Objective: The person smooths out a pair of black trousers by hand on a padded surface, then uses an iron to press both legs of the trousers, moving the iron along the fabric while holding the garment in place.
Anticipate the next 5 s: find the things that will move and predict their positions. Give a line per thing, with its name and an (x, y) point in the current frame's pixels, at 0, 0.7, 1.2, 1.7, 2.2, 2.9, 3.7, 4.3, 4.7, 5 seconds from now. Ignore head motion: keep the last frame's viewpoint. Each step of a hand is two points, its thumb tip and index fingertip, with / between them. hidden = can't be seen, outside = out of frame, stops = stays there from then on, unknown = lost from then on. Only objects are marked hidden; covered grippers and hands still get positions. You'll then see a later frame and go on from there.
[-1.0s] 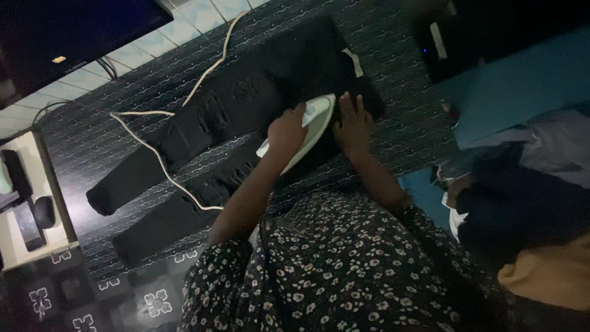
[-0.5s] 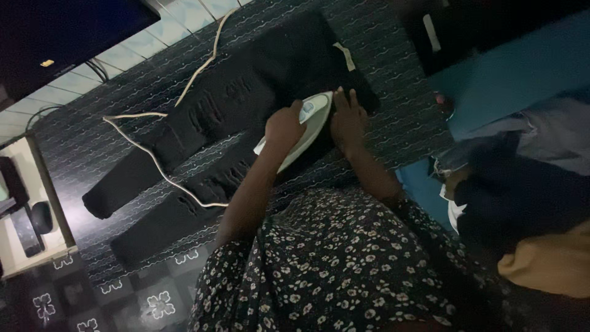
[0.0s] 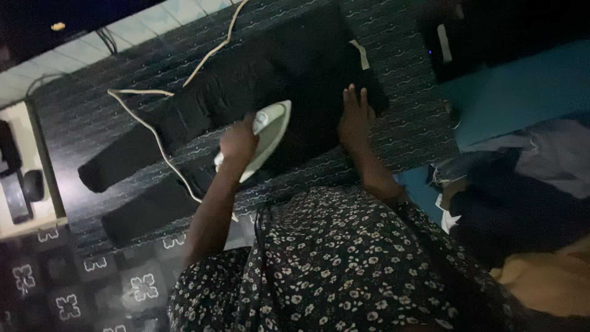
white corded clothes iron: (255, 140) (235, 164) (229, 151) (220, 163) (230, 158) (238, 150) (206, 170) (214, 168) (215, 169) (218, 162)
left hand: (258, 138)/(257, 119) (232, 156)/(237, 140) (226, 145)/(229, 130) (217, 154)/(220, 141) (231, 151)/(236, 134) (240, 140)/(246, 126) (203, 166)/(207, 150) (211, 163)/(214, 146) (213, 164)/(217, 147) (212, 158)/(218, 141)
right hand: (351, 113)/(346, 85) (338, 101)/(337, 76) (279, 129)/(279, 105) (280, 119)/(285, 97) (278, 118)/(282, 95) (282, 120)/(286, 98) (286, 117)/(289, 95) (263, 127)/(266, 104) stops

